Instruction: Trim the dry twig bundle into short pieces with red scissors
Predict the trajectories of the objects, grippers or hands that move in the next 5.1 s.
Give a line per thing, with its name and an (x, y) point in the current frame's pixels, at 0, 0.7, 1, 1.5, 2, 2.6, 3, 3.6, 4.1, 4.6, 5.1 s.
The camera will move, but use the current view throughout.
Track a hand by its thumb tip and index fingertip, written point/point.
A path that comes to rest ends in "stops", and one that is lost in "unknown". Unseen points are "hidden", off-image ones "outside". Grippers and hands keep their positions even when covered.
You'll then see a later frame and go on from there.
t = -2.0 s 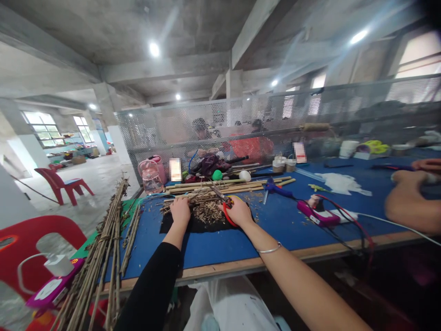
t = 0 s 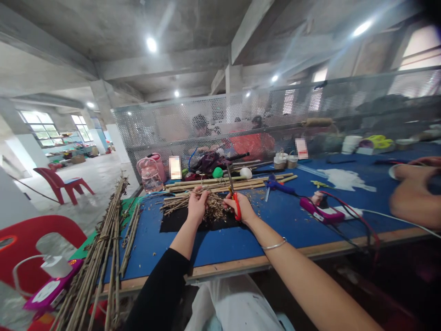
red and yellow scissors: (234, 197) (236, 196) (235, 196) (229, 199) (231, 197) (225, 203) (226, 200) (235, 196) (228, 201) (221, 193) (220, 193)
right hand: (223, 199)/(227, 198) (225, 197)/(228, 197) (224, 199)/(227, 198) (219, 202)/(222, 202) (220, 202)/(222, 202) (216, 208)/(220, 206) (218, 205)/(221, 207) (228, 197)/(230, 199) (222, 203)/(229, 204) (214, 197)/(218, 196) (210, 194)/(216, 196)

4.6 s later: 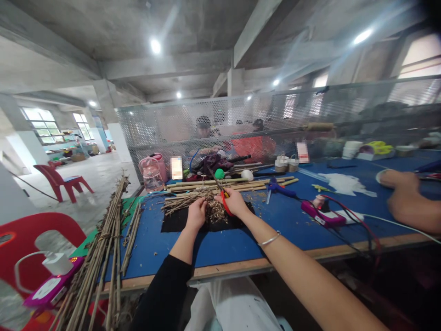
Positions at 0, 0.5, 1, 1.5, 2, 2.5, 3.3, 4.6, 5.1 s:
red and yellow scissors: (223, 195) (222, 194) (221, 194) (238, 212) (235, 216) (234, 219) (236, 218) (236, 219) (234, 221)
right hand: (216, 198)/(220, 198) (212, 195)/(218, 198) (210, 196)/(217, 199) (234, 195)/(236, 221) (226, 204)/(234, 223) (232, 201)/(230, 232) (231, 200)/(232, 226) (225, 205)/(233, 226) (226, 206)/(232, 230)

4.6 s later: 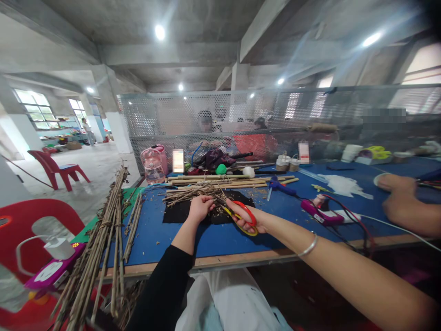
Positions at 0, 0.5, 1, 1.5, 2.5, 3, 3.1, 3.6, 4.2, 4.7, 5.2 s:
red and yellow scissors: (238, 213) (237, 215) (237, 214) (238, 216) (236, 218) (244, 213) (244, 205) (229, 192) (236, 200) (231, 199) (250, 191)
left hand: (215, 200)/(215, 198) (208, 195)/(208, 194) (213, 201)/(214, 201) (213, 201)/(215, 201) (211, 200)/(212, 202) (205, 199)/(202, 193) (224, 208)/(220, 203) (284, 241)/(282, 230) (262, 235)/(256, 233) (259, 238)/(258, 238) (228, 198)/(230, 199)
right hand: (228, 199)/(236, 219) (230, 200)/(234, 223) (225, 201)/(235, 220) (226, 204)/(236, 221) (224, 204)/(233, 223) (242, 193)/(243, 221) (243, 187)/(240, 212) (232, 177)/(222, 194) (234, 204)/(236, 200) (234, 203)/(235, 202) (247, 195)/(247, 193)

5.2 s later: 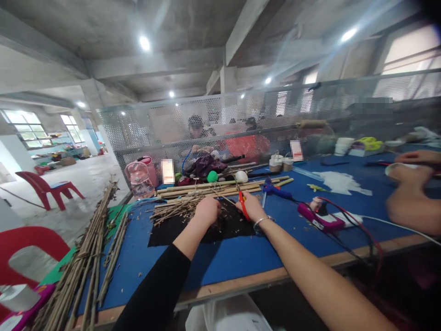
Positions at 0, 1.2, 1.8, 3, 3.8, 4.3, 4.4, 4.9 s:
red and yellow scissors: (242, 200) (228, 218) (228, 220) (223, 203) (228, 207) (228, 210) (228, 209) (231, 204)
left hand: (219, 210)/(221, 211) (210, 208)/(208, 211) (205, 211)/(204, 217) (170, 195)/(175, 192) (186, 204)/(187, 201) (193, 208)/(193, 204) (201, 212)/(198, 203) (192, 204)/(192, 199)
right hand: (239, 204)/(239, 201) (222, 229)/(224, 216) (223, 225)/(233, 224) (219, 212)/(223, 198) (230, 207)/(231, 204) (230, 210)/(229, 208) (230, 210)/(230, 209) (232, 207)/(232, 204)

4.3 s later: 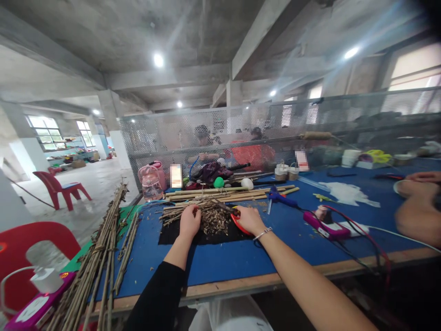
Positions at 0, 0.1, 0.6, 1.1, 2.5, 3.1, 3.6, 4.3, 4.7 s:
red and yellow scissors: (234, 215) (235, 214) (237, 209) (239, 208) (223, 218) (240, 205) (236, 206) (231, 209) (223, 218)
thin dry twig: hidden hidden hidden hidden (221, 242) (199, 203) (216, 231) (222, 247) (220, 247)
left hand: (201, 210)/(201, 208) (209, 214)/(206, 207) (201, 207)/(200, 203) (199, 227)/(199, 223) (214, 212)/(212, 214) (191, 197)/(196, 196) (222, 224)/(214, 199) (221, 214)/(220, 217) (214, 212)/(213, 211)
right hand: (236, 215)/(235, 213) (236, 215)/(236, 214) (238, 212)/(238, 209) (239, 209)/(238, 208) (216, 221)/(220, 216) (233, 198)/(232, 205) (227, 204)/(229, 208) (221, 207)/(224, 210) (215, 223)/(218, 217)

